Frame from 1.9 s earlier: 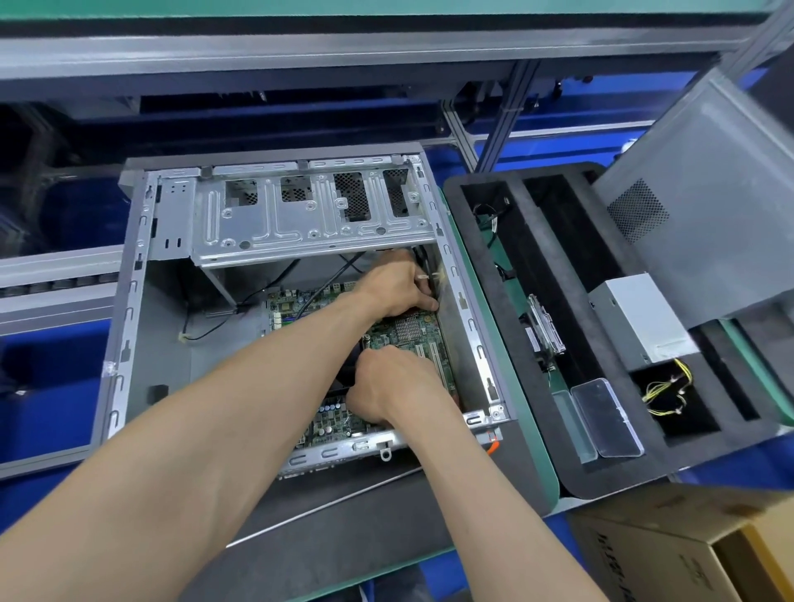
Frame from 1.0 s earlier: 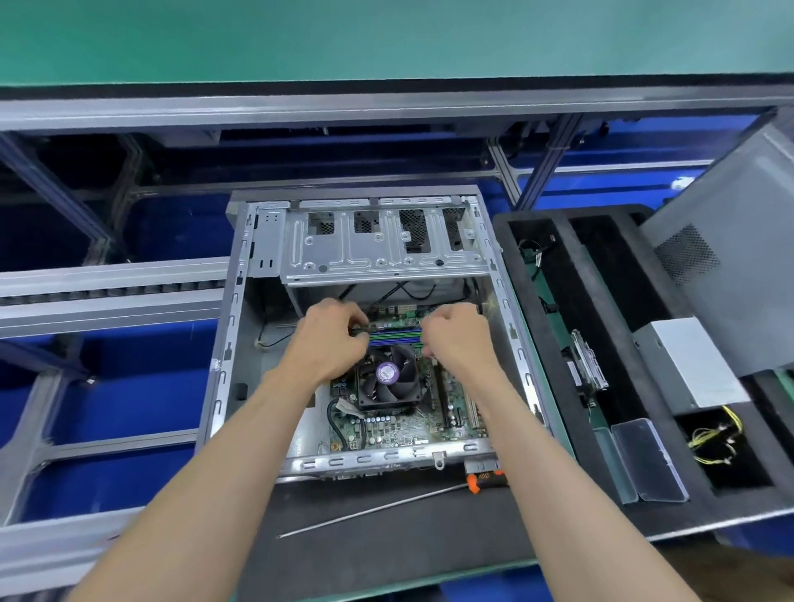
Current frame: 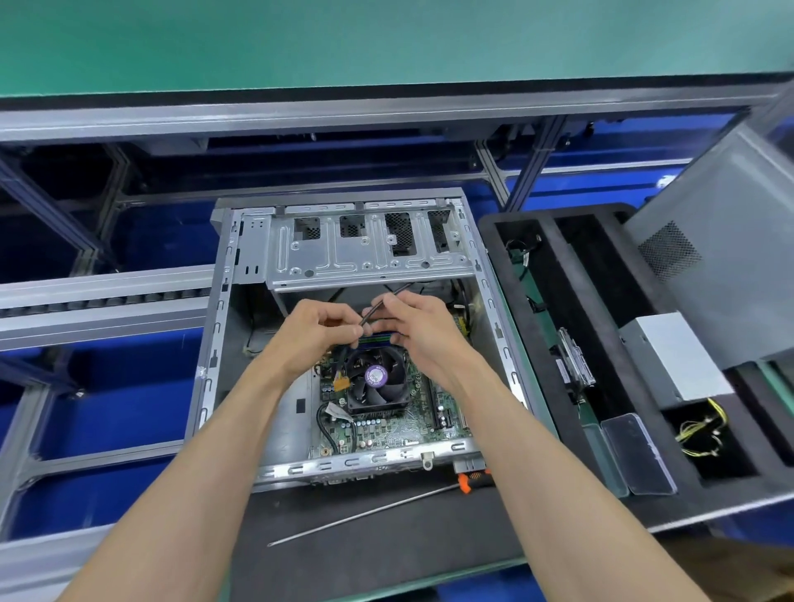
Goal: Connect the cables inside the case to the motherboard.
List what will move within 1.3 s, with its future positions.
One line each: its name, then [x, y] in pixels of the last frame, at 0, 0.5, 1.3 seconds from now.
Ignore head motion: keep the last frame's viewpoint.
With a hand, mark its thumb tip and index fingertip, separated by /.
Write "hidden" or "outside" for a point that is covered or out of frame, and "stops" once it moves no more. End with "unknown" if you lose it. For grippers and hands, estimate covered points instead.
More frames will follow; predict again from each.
black cable with orange connector: [372, 310] [379, 330] [389, 300]
left hand: [364, 333]/[367, 337] [385, 363]/[393, 360] [387, 287]/[398, 297]
right hand: [388, 296]/[373, 304] [406, 287]/[392, 296] [402, 301]/[393, 305]

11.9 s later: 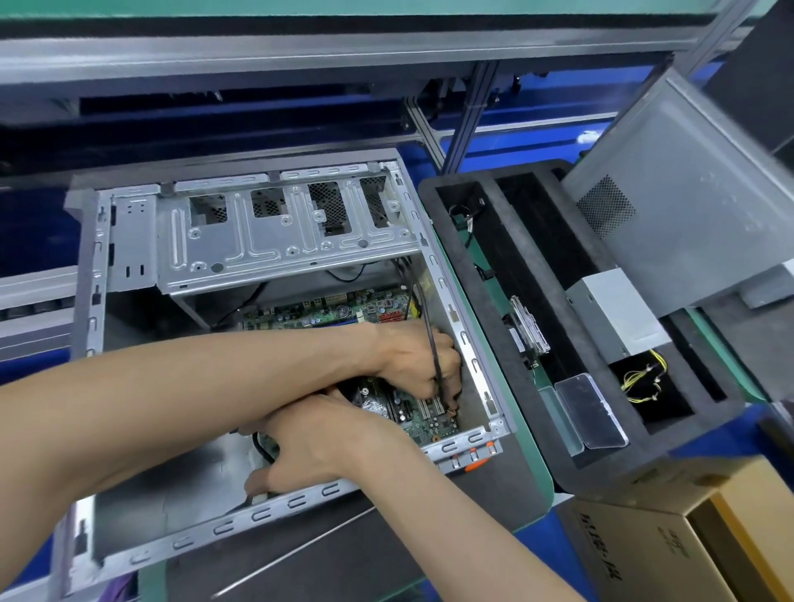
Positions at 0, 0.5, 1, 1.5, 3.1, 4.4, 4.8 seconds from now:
black front panel cable: [246, 302] [246, 302] [252, 296] [257, 291] [249, 302] [371, 271] [370, 270]
right hand: [249, 476]/[243, 419] [251, 468]/[239, 416] [335, 350]/[310, 358] [340, 329]/[335, 299] [355, 325]/[371, 294] [354, 319]/[371, 291] [353, 313]/[381, 279]

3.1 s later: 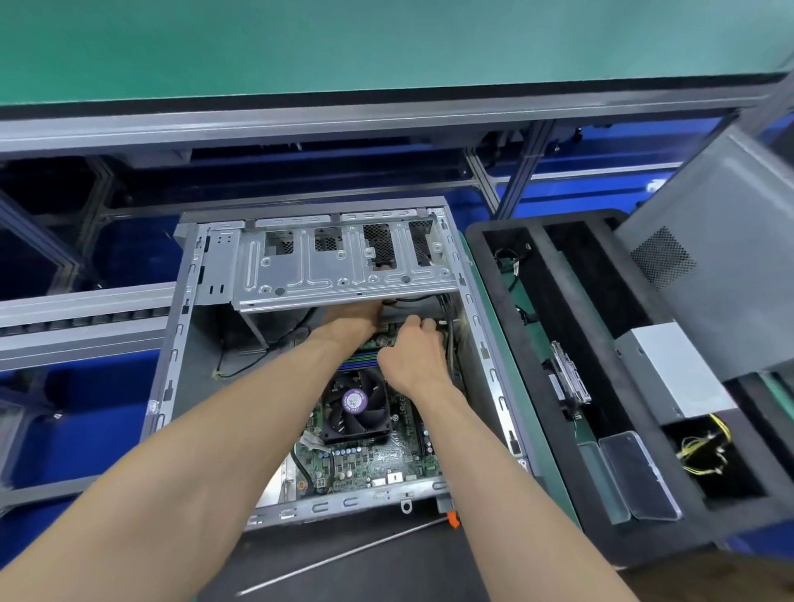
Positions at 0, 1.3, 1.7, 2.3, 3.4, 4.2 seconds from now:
black front panel cable: [301, 324] [411, 305] [409, 304] [397, 317] [392, 321] [356, 317]
left hand: [378, 308]/[371, 307] [389, 316]/[382, 318] unknown
right hand: [392, 354]/[411, 326] [391, 348]/[410, 324] [392, 342]/[421, 313] [411, 333]/[402, 310] [384, 324]/[380, 320] [356, 324]/[353, 306]

